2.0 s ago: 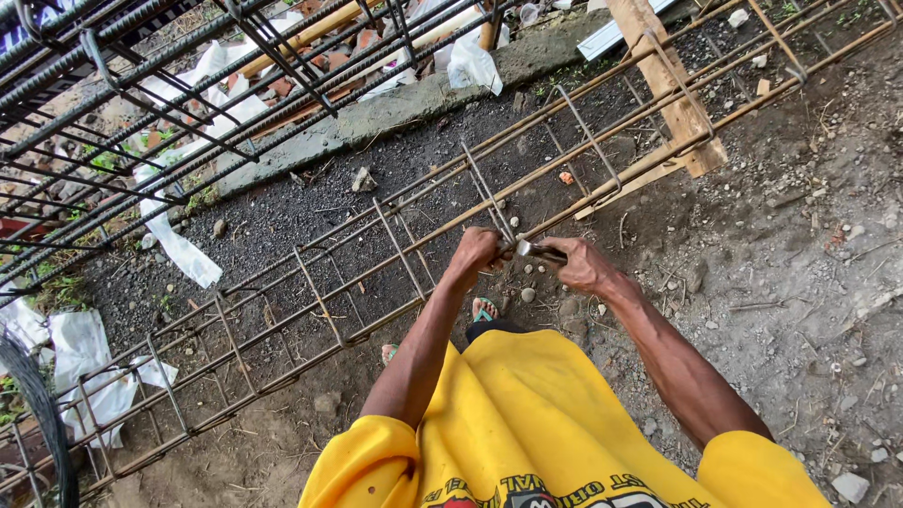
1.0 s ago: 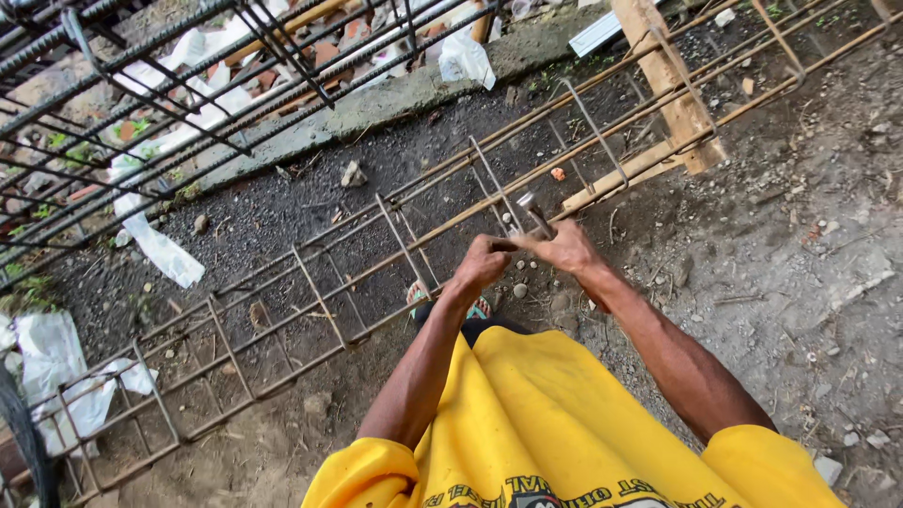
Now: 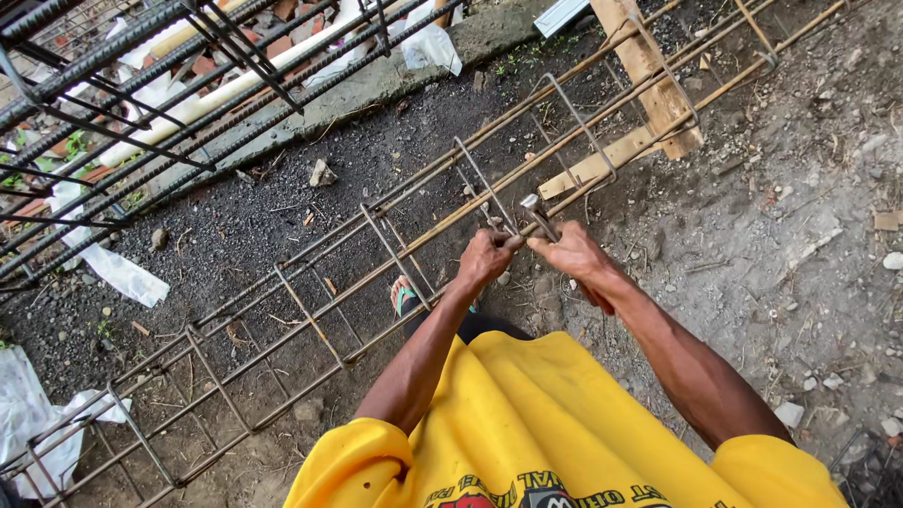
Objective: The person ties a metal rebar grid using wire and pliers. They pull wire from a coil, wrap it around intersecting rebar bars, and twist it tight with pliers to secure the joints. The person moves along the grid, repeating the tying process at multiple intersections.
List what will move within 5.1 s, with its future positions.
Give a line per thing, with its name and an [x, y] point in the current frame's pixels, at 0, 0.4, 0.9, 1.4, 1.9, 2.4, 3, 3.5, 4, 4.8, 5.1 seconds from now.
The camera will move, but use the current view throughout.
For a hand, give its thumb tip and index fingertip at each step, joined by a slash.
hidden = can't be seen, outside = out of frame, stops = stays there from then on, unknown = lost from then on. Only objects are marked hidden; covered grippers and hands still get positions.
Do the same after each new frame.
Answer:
red-handled pliers: [567, 251] [562, 243] [555, 284] [621, 256] [616, 256] [604, 281] [603, 278] [612, 264] [599, 285] [606, 278] [609, 264]
left hand: [523, 234]/[514, 261] [516, 245]/[507, 259] [521, 242]/[513, 248] [521, 243]/[520, 250] [521, 242]/[520, 250] [519, 240]/[520, 259] [563, 266]/[561, 260] [569, 262]/[568, 257] [592, 269]/[598, 264] [601, 267]/[604, 252] [616, 269]/[598, 249]
right hand: [533, 245]/[538, 249] [536, 240]/[529, 237] [521, 266]/[530, 280] [598, 268]/[562, 230] [578, 264]/[561, 241] [572, 282]/[573, 282] [582, 284]/[600, 300] [619, 287]/[602, 255] [599, 293]/[606, 312] [607, 287]/[622, 309] [632, 291]/[623, 244]

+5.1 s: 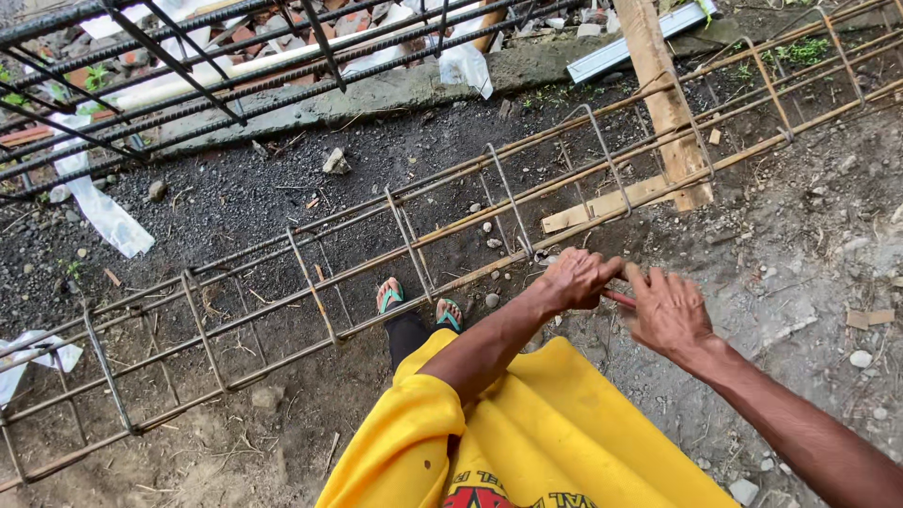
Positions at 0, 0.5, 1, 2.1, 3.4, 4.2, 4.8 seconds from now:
red-handled pliers: [612, 291] [609, 287] [571, 340] [463, 437] [460, 399] [394, 453] [456, 458]
thin piece of tie wire: hidden hidden [532, 347] [436, 422] [395, 478] [350, 441] [396, 424]
left hand: [618, 297]/[604, 275] [598, 279]/[591, 285] [561, 335]/[551, 343] [412, 433]/[425, 426] [366, 467]/[367, 462] [351, 447]/[346, 453] [384, 418]/[362, 444]
right hand: [631, 320]/[631, 273] [632, 307]/[634, 295] [600, 339]/[604, 338] [446, 420]/[452, 421] [457, 410]/[441, 361] [365, 456]/[371, 452] [436, 461]/[425, 453]

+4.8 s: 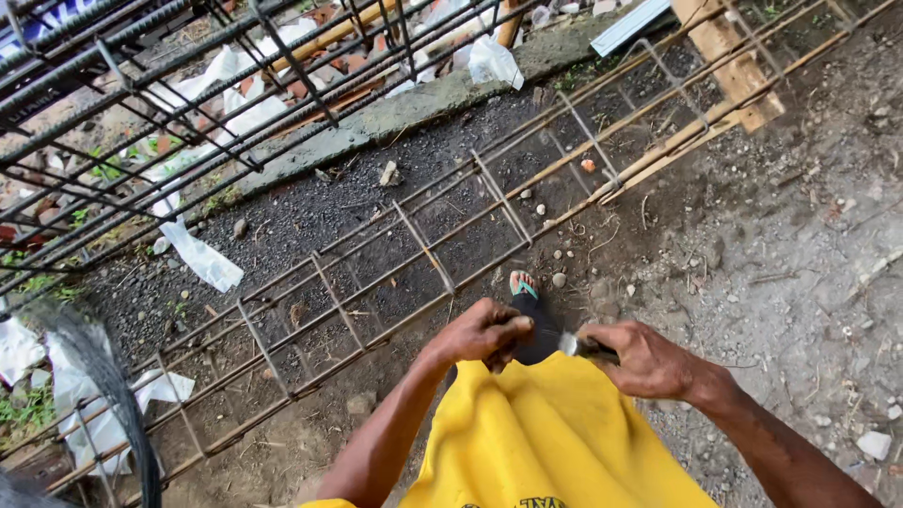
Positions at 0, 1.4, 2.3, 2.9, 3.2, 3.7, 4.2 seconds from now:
red-handled pliers: [607, 353] [640, 165] [638, 170] [627, 171] [630, 162] [638, 152] [638, 158]
thin piece of tie wire: [543, 330] [572, 170] [582, 141] [590, 143] [594, 134] [594, 130] [588, 146]
left hand: [535, 322]/[517, 351] [570, 169]/[567, 178] [577, 134]/[576, 142] [590, 142]/[588, 145] [600, 130]/[582, 132] [586, 138]/[575, 141] [589, 144]/[581, 167]
right hand: [588, 359]/[574, 355] [607, 145]/[611, 143] [602, 149]/[606, 151] [600, 148]/[601, 154] [605, 140]/[609, 145] [613, 129]/[616, 132] [600, 141]/[603, 143]

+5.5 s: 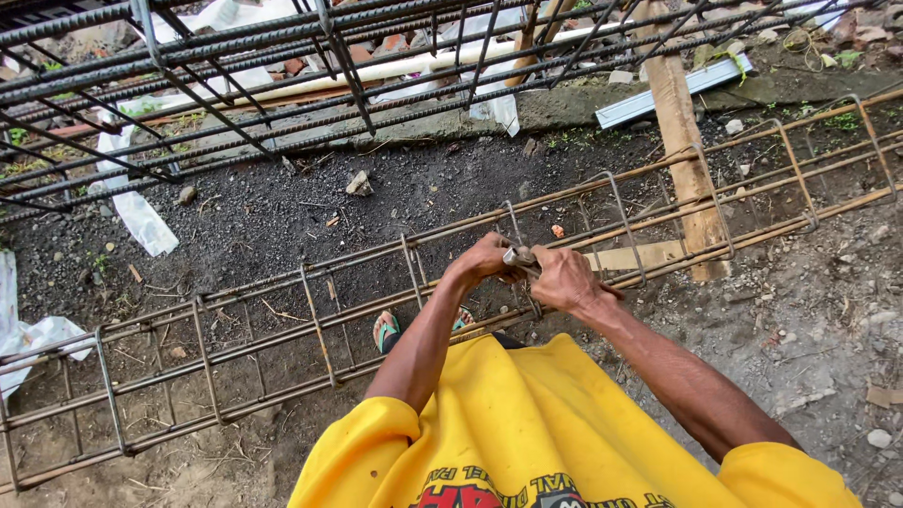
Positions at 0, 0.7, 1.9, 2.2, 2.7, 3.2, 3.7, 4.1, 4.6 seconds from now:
red-handled pliers: [562, 277] [575, 278] [558, 292] [571, 280] [577, 239] [577, 230] [569, 268] [625, 332] [610, 264]
thin piece of tie wire: [511, 260] [528, 259] [516, 254] [523, 258] [512, 259] [516, 256] [529, 254] [522, 256] [520, 269]
left hand: [528, 256]/[527, 266] [526, 272]/[525, 275] [519, 264]/[518, 274] [523, 268]/[522, 275] [521, 275]/[519, 278] [529, 272]/[524, 275] [532, 263]/[526, 249] [517, 249]/[514, 265] [510, 259]/[507, 274]
right hand: [530, 277]/[535, 263] [536, 256]/[537, 265] [531, 287]/[537, 288] [534, 279]/[541, 278] [550, 255]/[537, 251] [540, 243]/[531, 244] [515, 267]/[526, 262] [593, 325]/[593, 324] [625, 294]/[603, 277]

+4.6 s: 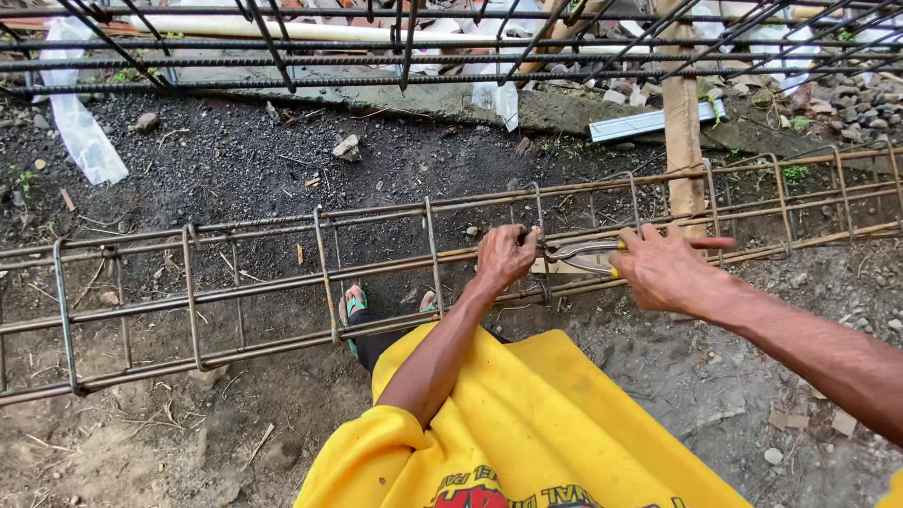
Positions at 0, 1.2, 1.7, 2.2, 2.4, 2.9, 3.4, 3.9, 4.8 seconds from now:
red-handled pliers: [635, 254] [622, 256] [628, 244] [628, 253] [620, 268] [617, 258] [549, 300] [589, 282] [620, 255]
left hand: [532, 237]/[525, 253] [538, 250]/[531, 258] [576, 273]/[592, 237] [596, 244]/[597, 244] [598, 256]/[600, 257] [614, 262]/[620, 239] [530, 291]/[552, 294] [465, 225]/[475, 265] outside
right hand: [646, 284]/[625, 266] [603, 265]/[618, 265] [613, 252]/[624, 257] [623, 261]/[649, 268] [631, 295]/[657, 292] [660, 278]/[656, 256] [555, 325]/[558, 304] [593, 314]/[577, 293] [609, 257]/[611, 259]

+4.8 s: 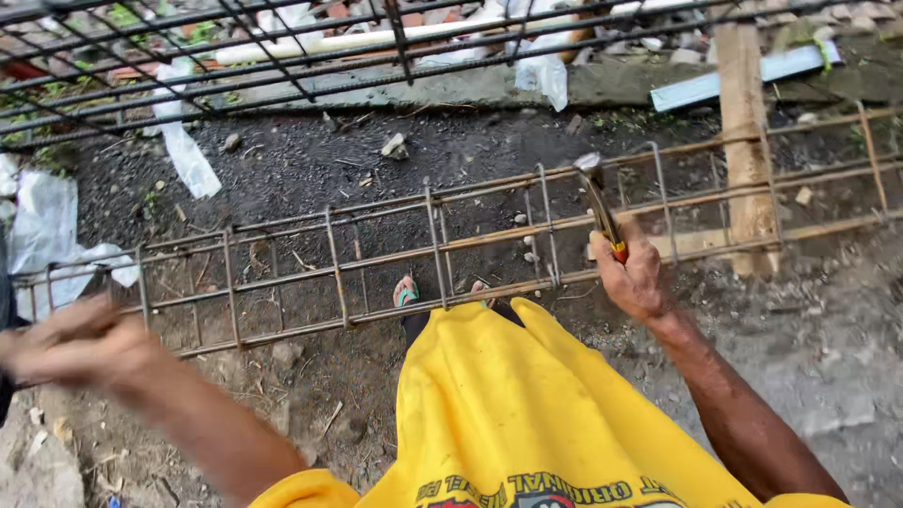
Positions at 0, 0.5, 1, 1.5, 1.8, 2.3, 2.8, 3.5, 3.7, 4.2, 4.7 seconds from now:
red-handled pliers: [612, 237] [605, 290] [617, 280] [615, 271] [616, 269] [610, 275] [628, 228] [612, 215] [605, 215] [603, 214] [617, 217]
left hand: [57, 325]/[59, 347] [472, 232]/[479, 224] [531, 248]/[519, 240] [533, 244]/[536, 242] [531, 246]/[534, 247] [505, 243]/[494, 249] [495, 255]/[497, 266] [478, 245]/[489, 248] [495, 248]/[504, 248] [532, 247]/[540, 235] [587, 246]/[587, 217]
right hand: [598, 241]/[604, 242] [589, 297]/[579, 288] [594, 281]/[598, 299] [595, 274]/[612, 296] [592, 273]/[614, 298] [603, 293]/[597, 287] [643, 244]/[641, 237] [616, 234]/[619, 225] [604, 228]/[611, 216] [600, 228]/[619, 222] [607, 228]/[626, 222]

